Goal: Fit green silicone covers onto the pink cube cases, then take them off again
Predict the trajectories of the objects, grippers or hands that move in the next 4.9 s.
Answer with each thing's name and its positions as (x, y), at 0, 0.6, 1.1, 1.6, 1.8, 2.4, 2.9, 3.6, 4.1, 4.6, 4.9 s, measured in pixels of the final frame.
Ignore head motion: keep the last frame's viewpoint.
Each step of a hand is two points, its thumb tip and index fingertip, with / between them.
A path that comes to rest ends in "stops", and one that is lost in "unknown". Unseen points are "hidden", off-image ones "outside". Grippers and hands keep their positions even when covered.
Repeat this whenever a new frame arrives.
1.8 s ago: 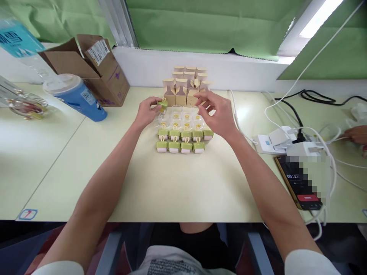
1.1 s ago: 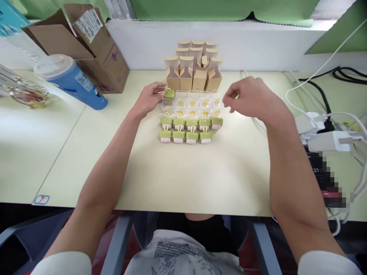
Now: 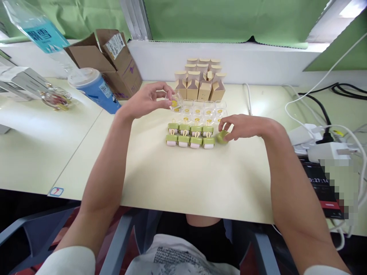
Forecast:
green and pink cube case: (222, 137) (206, 99) (204, 103) (196, 107) (198, 102) (196, 107) (169, 108) (175, 111) stops
clear smiley-face cover: (175, 102) (189, 102) (191, 104) (189, 105) (195, 101) (196, 112) (169, 113) (174, 115) (175, 115) hidden hidden
left hand: (174, 108)/(169, 100) (194, 118)/(197, 99) (200, 115)/(202, 99) (202, 114)/(204, 99) (204, 106)/(204, 93) (201, 112)/(197, 97) (170, 117)/(171, 108) (176, 120)/(175, 101) (180, 111)/(173, 95) (186, 119)/(188, 118) (186, 120)/(188, 118)
right hand: (225, 142)/(221, 133) (206, 105)/(211, 97) (195, 105)/(198, 97) (190, 109)/(192, 100) (192, 110)/(193, 92) (190, 116)/(189, 99) (209, 105)/(206, 107) (228, 108)/(223, 103) (212, 123)/(210, 124) (209, 137)/(213, 140) (209, 135)/(218, 140)

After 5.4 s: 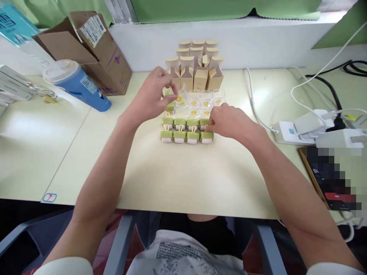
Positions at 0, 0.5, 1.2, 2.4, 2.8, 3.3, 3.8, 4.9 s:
green and pink cube case: (207, 137) (208, 140) (199, 99) (195, 88) (201, 84) (196, 72) (198, 80) (184, 85)
clear smiley-face cover: (180, 98) (183, 87) (189, 103) (195, 95) (201, 90) (194, 74) (194, 81) (184, 91)
left hand: (181, 98)/(176, 96) (189, 94)/(181, 87) (196, 116)/(199, 90) (200, 91)/(197, 82) (206, 101)/(197, 72) (188, 59)/(196, 85) (198, 73)/(197, 102) (192, 105)/(191, 76)
right hand: (207, 128)/(212, 126) (210, 134)/(212, 136) (200, 92)/(212, 98) (184, 113)/(190, 80) (188, 104)/(198, 73) (188, 99)/(197, 65) (190, 95)/(190, 46) (190, 102)/(188, 67)

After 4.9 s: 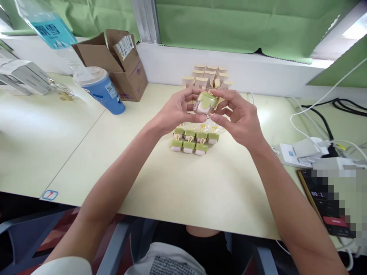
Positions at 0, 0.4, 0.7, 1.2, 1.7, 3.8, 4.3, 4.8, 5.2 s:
green and pink cube case: (206, 103) (213, 101) (213, 90) (192, 97) (191, 99) (196, 106) stops
clear smiley-face cover: (204, 108) (210, 105) (211, 96) hidden hidden (196, 110) (196, 110) (196, 110) hidden
left hand: (210, 120)/(209, 95) (203, 118)/(205, 98) (181, 111)/(181, 98) (183, 118)/(185, 101) (183, 118)/(186, 103) unknown
right hand: (210, 118)/(210, 89) (209, 116)/(213, 88) (204, 98)/(206, 85) (196, 102)/(191, 98) (196, 104)/(189, 102) (244, 104)/(238, 102) (211, 134)/(206, 139) (220, 134)/(212, 137) (223, 134)/(212, 135)

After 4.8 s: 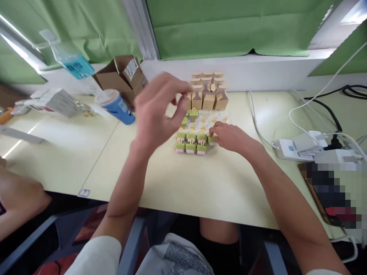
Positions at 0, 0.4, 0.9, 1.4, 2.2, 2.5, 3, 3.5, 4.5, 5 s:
green and pink cube case: (213, 140) (213, 145) (216, 140) (215, 119) (212, 121) (210, 121) (210, 119) (206, 115) (192, 111) (193, 117)
clear smiley-face cover: (192, 127) (192, 127) (194, 121) (204, 123) (201, 123) (200, 124) (203, 123) (205, 118) (192, 115) hidden
right hand: (218, 137)/(211, 139) (220, 136)/(212, 138) (221, 136)/(223, 138) (217, 117)/(228, 115) (213, 118)/(224, 119) (210, 118)/(222, 118) (212, 115)/(215, 115) (201, 127)/(203, 107) (190, 109)/(193, 111) (192, 115)/(192, 117)

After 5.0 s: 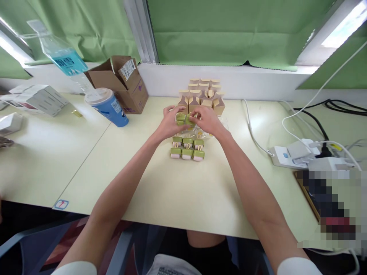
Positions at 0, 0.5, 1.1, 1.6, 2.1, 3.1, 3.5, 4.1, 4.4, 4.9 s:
green and pink cube case: (190, 120) (190, 126) stops
clear smiley-face cover: hidden hidden hidden (201, 123) (201, 123) (202, 123) (200, 124) (199, 122) (191, 116) (189, 119)
left hand: (187, 126)/(185, 110) (181, 125)/(178, 117) (181, 126)/(179, 117) (181, 128)/(179, 117) (177, 115)/(179, 107) (185, 120)/(188, 119) (193, 137)/(196, 139) (201, 131)/(198, 115) (199, 128)/(196, 111) (195, 129)/(194, 112)
right hand: (190, 118)/(190, 120) (190, 120)/(190, 122) (197, 122)/(190, 111) (209, 110)/(204, 108) (204, 123)/(199, 122) (201, 120)/(200, 119) (204, 124)/(202, 127) (204, 120)/(204, 123) (206, 111)/(203, 111) (203, 135)/(202, 138)

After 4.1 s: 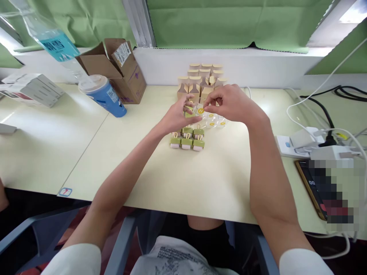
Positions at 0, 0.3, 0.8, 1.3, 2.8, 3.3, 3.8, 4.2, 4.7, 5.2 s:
green and pink cube case: (198, 134) (198, 134) (198, 134) (212, 94) (202, 104) (193, 93) (196, 98) (198, 97) (203, 98) (200, 105)
clear smiley-face cover: (198, 110) (190, 104) (188, 106) (196, 112) (201, 111) (192, 99) (195, 104) (198, 104) (202, 104) (200, 110)
left hand: (200, 119)/(198, 103) (198, 116)/(195, 98) (194, 117)/(193, 99) (204, 124)/(203, 106) (213, 116)/(207, 107) (197, 83)/(200, 100) (204, 105)/(197, 100) (196, 111)/(191, 92) (187, 111)/(187, 101) (189, 115)/(190, 108)
right hand: (203, 108)/(204, 111) (206, 98)/(203, 98) (203, 124)/(202, 127) (215, 89)/(226, 93) (202, 97)/(205, 93) (185, 107)/(181, 88) (190, 104)/(192, 82) (194, 93)/(205, 93) (198, 92)/(206, 96) (195, 102)/(202, 101)

